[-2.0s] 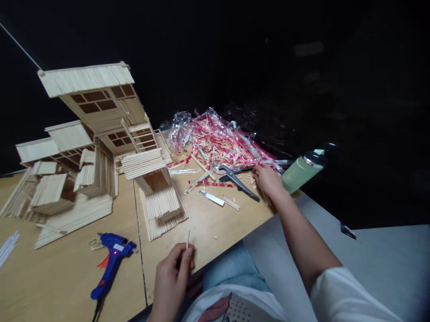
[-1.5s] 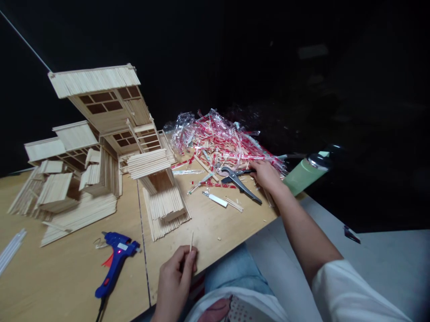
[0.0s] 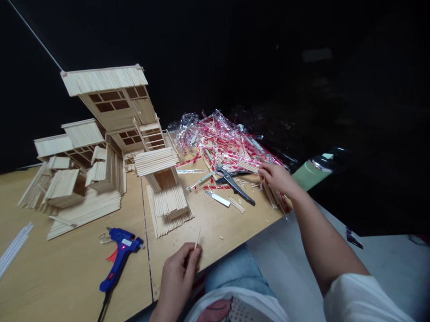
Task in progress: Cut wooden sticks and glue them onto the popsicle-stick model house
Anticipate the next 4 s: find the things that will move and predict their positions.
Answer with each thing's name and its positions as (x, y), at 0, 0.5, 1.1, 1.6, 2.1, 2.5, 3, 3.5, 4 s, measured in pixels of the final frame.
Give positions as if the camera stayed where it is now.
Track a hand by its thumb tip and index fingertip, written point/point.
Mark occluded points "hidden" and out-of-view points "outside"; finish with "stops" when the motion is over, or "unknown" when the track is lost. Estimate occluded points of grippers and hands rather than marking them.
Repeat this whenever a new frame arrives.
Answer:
thin wooden stick: (198, 240) (219, 219) (222, 224) stops
flat bundle of wooden sticks: (250, 167) (232, 174) (184, 233) (168, 236) (170, 236) (169, 239) (166, 238) (160, 246) (162, 259)
left hand: (200, 250)/(202, 256) (215, 222)/(216, 209) (185, 232)/(192, 229) (153, 234)/(161, 229) (159, 230)/(165, 243) (153, 230)/(161, 236) (171, 239)/(176, 229) (171, 248)/(176, 250) (169, 261)/(177, 270)
right hand: (258, 171)/(260, 178) (242, 182)/(237, 178) (194, 237)/(185, 232) (181, 247)/(196, 257) (184, 250)/(196, 270) (189, 245)/(201, 265) (184, 254)/(197, 267) (176, 267)/(195, 280) (171, 295)/(194, 304)

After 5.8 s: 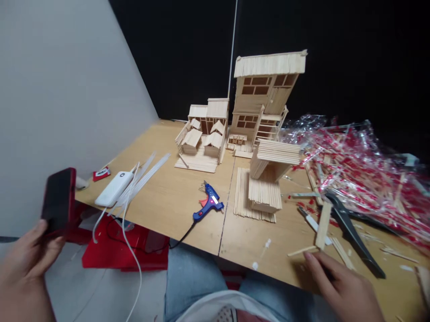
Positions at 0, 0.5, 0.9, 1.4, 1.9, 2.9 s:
smartphone in red case: (59, 203) (205, 209) (226, 214) (222, 212) (220, 210) (217, 207)
left hand: (52, 216)/(62, 207) (197, 226)/(198, 203) (208, 223)/(210, 202) (204, 221)/(208, 201) (203, 219)/(210, 200) (200, 216)/(209, 200)
right hand: (305, 259)/(304, 263) (250, 238)/(243, 226) (237, 241)/(229, 222) (251, 242)/(252, 213) (252, 248)/(248, 224) (257, 260)/(250, 259)

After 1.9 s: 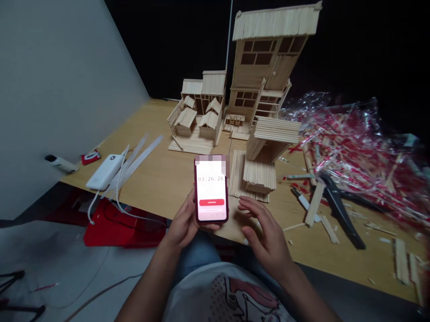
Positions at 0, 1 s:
right hand: (244, 226)/(241, 204) (248, 236)/(241, 236)

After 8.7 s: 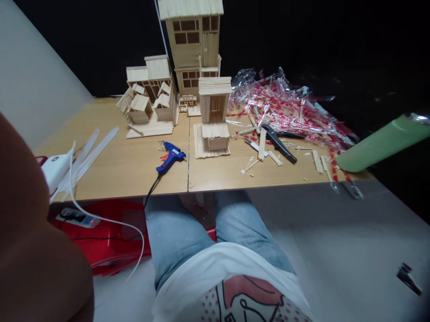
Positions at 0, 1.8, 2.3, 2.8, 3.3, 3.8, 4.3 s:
blue hot glue gun: (172, 156) (172, 156) (172, 156) (170, 157) (165, 162) (164, 159) (164, 154)

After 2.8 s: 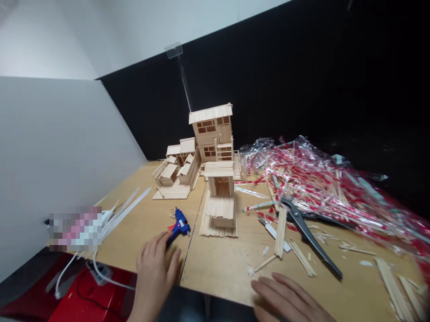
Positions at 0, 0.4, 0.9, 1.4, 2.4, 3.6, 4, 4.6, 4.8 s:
flat bundle of wooden sticks: (281, 232) (281, 232) (277, 225) (265, 242) (225, 253) (217, 269) (212, 267) stops
black hand cutters: (306, 234) (306, 234) (306, 234) (306, 234) (306, 234) (304, 220) (302, 215) (356, 168) (306, 202)
left hand: (176, 250)/(174, 235) (161, 236)/(162, 232) unknown
right hand: (261, 315)/(247, 297) (253, 288)/(243, 270) (272, 228)/(275, 219) (259, 249)/(270, 240) (230, 240)/(226, 245) (312, 244)/(311, 210) (317, 232)/(317, 217) (333, 177)/(319, 175) (291, 206)/(283, 218)

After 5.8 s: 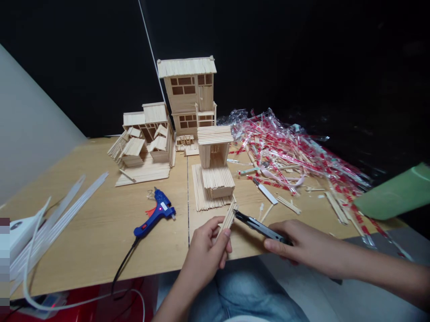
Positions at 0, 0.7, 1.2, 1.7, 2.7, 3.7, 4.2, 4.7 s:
flat bundle of wooden sticks: (224, 231) (225, 229) (226, 230) (222, 230) (217, 232) stops
left hand: (232, 227)/(234, 223) (231, 226)/(237, 229) (232, 228)/(233, 245) (226, 229)/(230, 239) (223, 231)/(229, 231) (222, 228)/(227, 226) (223, 229)/(228, 231) (221, 229)/(227, 230)
right hand: (259, 245)/(277, 254) (262, 242)/(273, 250) (260, 242)/(272, 246) unknown

